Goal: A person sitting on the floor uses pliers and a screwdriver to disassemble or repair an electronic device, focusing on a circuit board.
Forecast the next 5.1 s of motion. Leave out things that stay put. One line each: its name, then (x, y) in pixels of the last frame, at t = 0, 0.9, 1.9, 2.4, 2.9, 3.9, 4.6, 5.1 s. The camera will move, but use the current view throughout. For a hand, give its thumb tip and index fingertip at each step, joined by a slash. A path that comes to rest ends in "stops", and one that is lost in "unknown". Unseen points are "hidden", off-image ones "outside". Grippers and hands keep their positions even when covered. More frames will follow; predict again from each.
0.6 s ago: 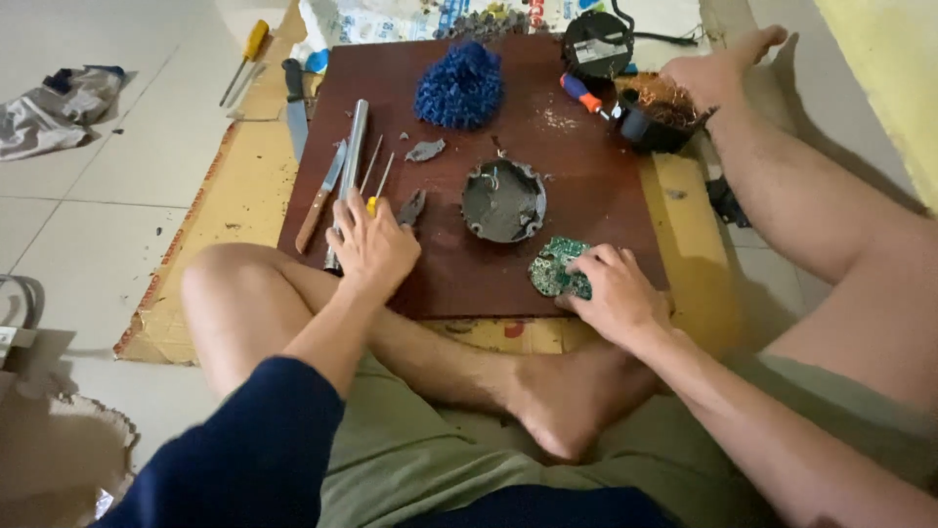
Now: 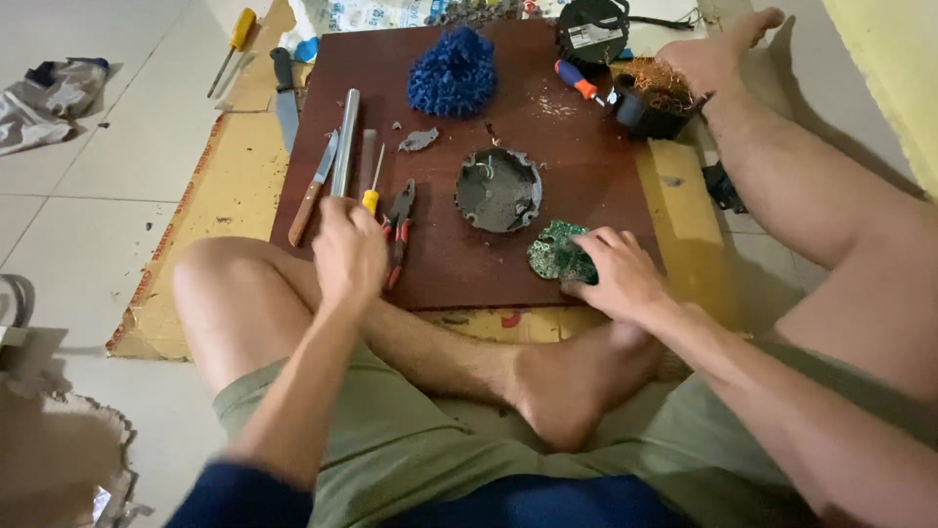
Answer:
green circuit board: (561, 252) (562, 246) (559, 243) (563, 251) (567, 249) stops
red-handled screwdriver: (362, 188) (523, 315) (526, 282) (517, 294) (532, 300) (531, 292) (539, 281) (524, 291)
left hand: (369, 214)/(363, 216) (495, 354)/(514, 324) (520, 321)/(523, 293) (505, 320)/(514, 306) (518, 336)/(527, 306) (512, 338)/(525, 295) (524, 323)/(534, 292) (502, 333)/(514, 295)
right hand: (573, 286)/(573, 244) (572, 275)/(573, 242) (570, 278)/(572, 245) (560, 277)/(576, 248) (568, 275)/(576, 240) (568, 270)/(574, 235) (574, 263)/(584, 229) (577, 260)/(592, 231)

